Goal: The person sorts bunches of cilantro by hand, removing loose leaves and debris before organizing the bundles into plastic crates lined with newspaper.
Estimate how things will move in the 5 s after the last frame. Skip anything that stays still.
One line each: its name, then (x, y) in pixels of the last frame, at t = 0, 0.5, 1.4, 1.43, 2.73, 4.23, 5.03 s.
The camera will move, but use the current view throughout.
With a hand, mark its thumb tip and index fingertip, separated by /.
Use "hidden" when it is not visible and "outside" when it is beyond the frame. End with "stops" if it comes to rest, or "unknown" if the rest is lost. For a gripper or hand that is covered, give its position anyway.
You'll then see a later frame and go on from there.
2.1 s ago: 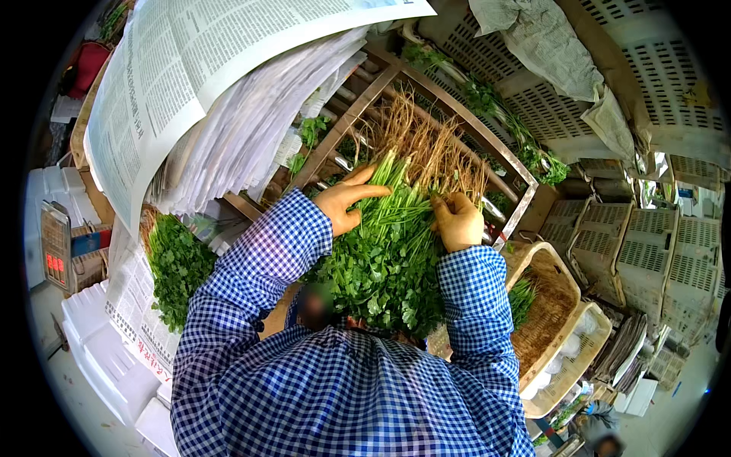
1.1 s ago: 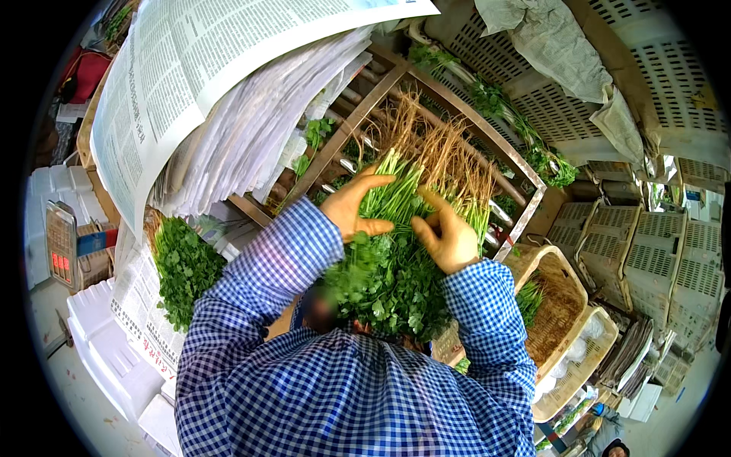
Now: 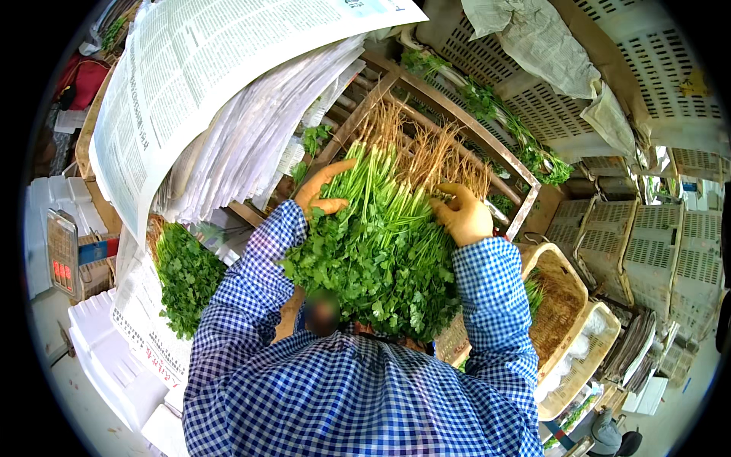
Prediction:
large bunch of cilantro with roots: (388, 226) (400, 223) (408, 225) (408, 225) (408, 225) (408, 225) (407, 232)
long green cilantro stalk: hidden hidden hidden hidden (423, 211) (602, 205) hidden
left hand: (345, 202)/(350, 161) (370, 216)/(380, 175) (398, 240)/(399, 207) (395, 236)/(394, 209) (401, 209)/(401, 192) (452, 219)/(463, 198) (398, 199)/(397, 158)
right hand: (434, 202)/(446, 191) (424, 215)/(432, 186) (437, 189)/(436, 192) (435, 188)/(435, 189) (431, 205)/(428, 207) (598, 268)/(611, 255) (445, 182)/(468, 167)

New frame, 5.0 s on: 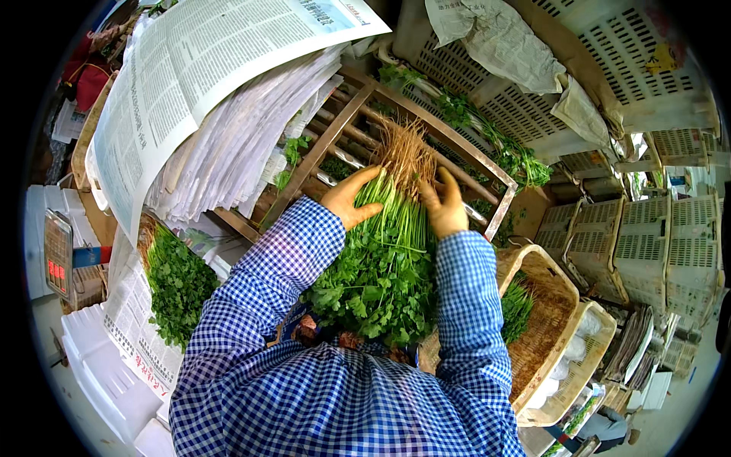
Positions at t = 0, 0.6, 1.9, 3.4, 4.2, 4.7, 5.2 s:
large bunch of cilantro with roots: (386, 238) (383, 237) (492, 184) (502, 187) (390, 219) stops
left hand: (377, 206)/(375, 167) (381, 215)/(388, 178) (375, 299)/(384, 265) (305, 297)/(303, 291) (321, 203)/(340, 200) (355, 209)/(331, 199) (332, 207)/(305, 191)
right hand: (422, 188)/(445, 173) (399, 149)/(406, 140) (557, 127)/(566, 120) (591, 138)/(596, 138) (382, 293)/(374, 281) (450, 275)/(461, 270) (448, 287)/(454, 279)

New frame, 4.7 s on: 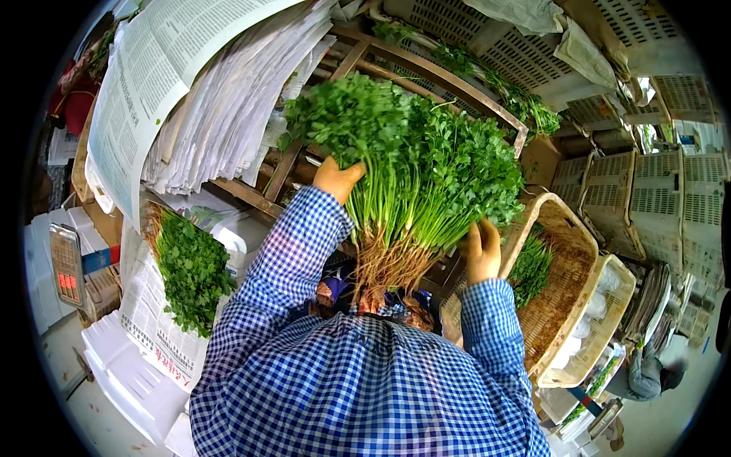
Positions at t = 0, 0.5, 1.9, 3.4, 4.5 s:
large bunch of cilantro with roots: (402, 177) (397, 175) (407, 180) (401, 141) (180, 310)
left hand: (364, 163)/(338, 158) (339, 163)/(311, 151) (415, 214)/(399, 155) (404, 171)/(365, 158) (191, 272)/(199, 263)
right hand: (468, 225)/(478, 221) (466, 237)/(471, 229) (526, 203)/(512, 199) (417, 161)/(459, 161) (159, 312)/(152, 320)

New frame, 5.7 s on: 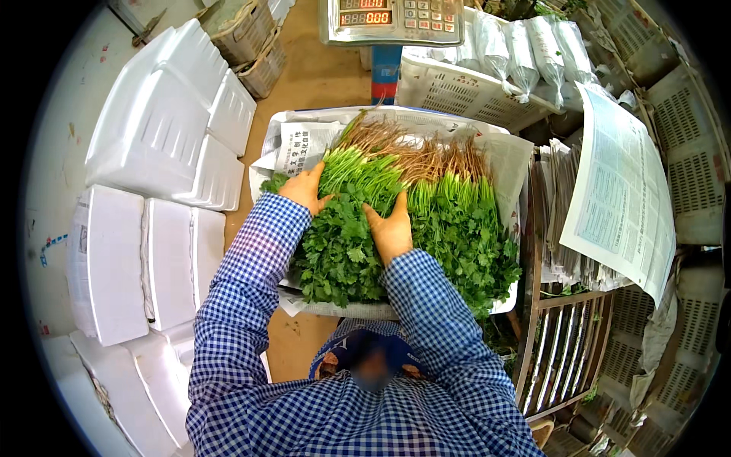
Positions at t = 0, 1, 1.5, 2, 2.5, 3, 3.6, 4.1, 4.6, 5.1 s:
large bunch of cilantro with roots: (352, 211) (366, 228) (372, 234) (372, 234) (372, 234) (377, 226) (368, 231) (375, 227) stops
left hand: (329, 197)/(320, 165) (394, 250)/(397, 209) (391, 250)/(388, 208) (385, 244)/(373, 208) (372, 238)/(363, 202) (382, 236)/(380, 199) (365, 215)/(371, 196) (395, 232)/(411, 207) (396, 212)/(406, 196) (398, 216)/(423, 202)
right hand: (365, 208)/(405, 192) (395, 262)/(408, 225) (387, 177)/(392, 163) (375, 183)/(373, 161) (390, 183)/(394, 167) (397, 211)/(414, 179) (413, 221)/(421, 207) (416, 190)/(447, 176) (447, 188)/(459, 182) (453, 191)/(455, 182)

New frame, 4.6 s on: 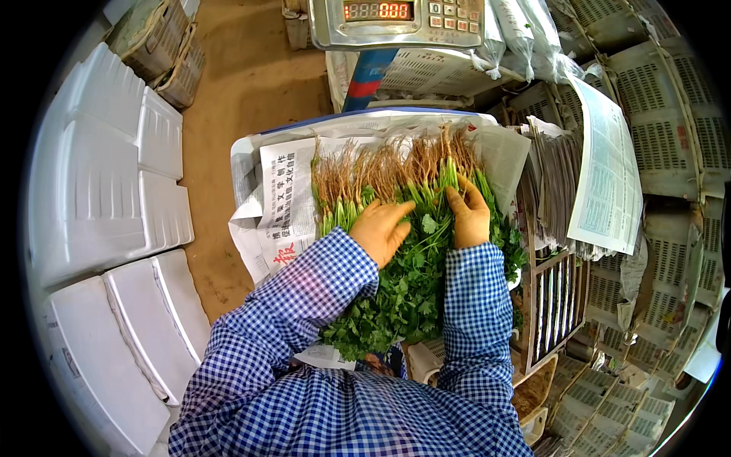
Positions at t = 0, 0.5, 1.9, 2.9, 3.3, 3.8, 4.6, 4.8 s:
small loose cilantro leaf: hidden hidden hidden hidden hidden hidden (366, 151) (416, 102)
left hand: (406, 226)/(408, 203) (399, 223)/(419, 201) (412, 207)/(430, 190) (377, 267)/(380, 242) (372, 268)/(371, 250) (380, 266)/(380, 242) stops
right hand: (449, 189)/(455, 176) (467, 199)/(460, 184) (490, 219)/(480, 211) (380, 187)/(393, 184) (395, 169)/(403, 168) (371, 205)/(382, 195) (380, 146)/(387, 144) (418, 111)/(419, 116)

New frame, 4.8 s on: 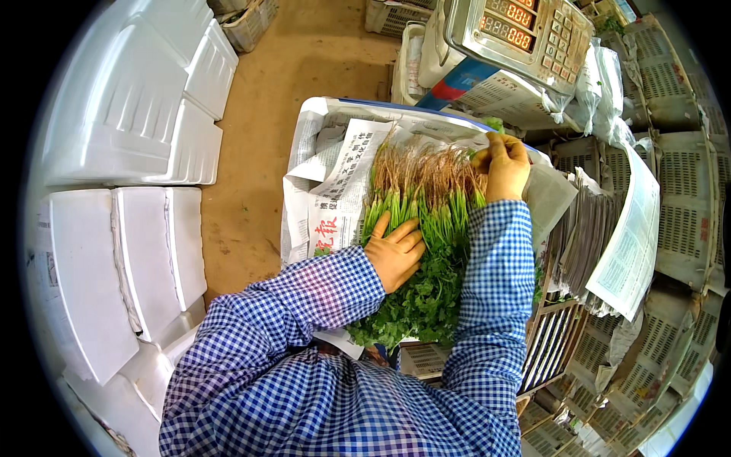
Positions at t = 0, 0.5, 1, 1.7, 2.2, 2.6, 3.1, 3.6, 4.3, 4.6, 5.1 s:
small loose cilantro leaf: (492, 125) (423, 160) hidden hidden hidden hidden hidden hidden hidden hidden hidden
single cilantro sprig with root: hidden hidden (367, 188) (344, 112) hidden hidden hidden hidden hidden hidden hidden
left hand: (413, 266)/(421, 242) (412, 261)/(423, 240) (375, 164)/(359, 157) (313, 71)/(321, 78) (373, 204)/(367, 197) (427, 222)/(435, 200) (400, 215)/(405, 193) (432, 260)/(431, 244) (477, 237)/(476, 215) (462, 235)/(459, 212) (446, 225)/(447, 203)
right hand: (491, 133)/(490, 138) (438, 173)/(439, 175) (377, 273)/(379, 269) (382, 270)/(385, 266) (412, 269)/(415, 269) (397, 277)/(401, 271) (455, 263)/(456, 265) (465, 262)/(465, 263) (437, 266)/(439, 258) (486, 291)/(486, 291) (537, 319)/(551, 311)

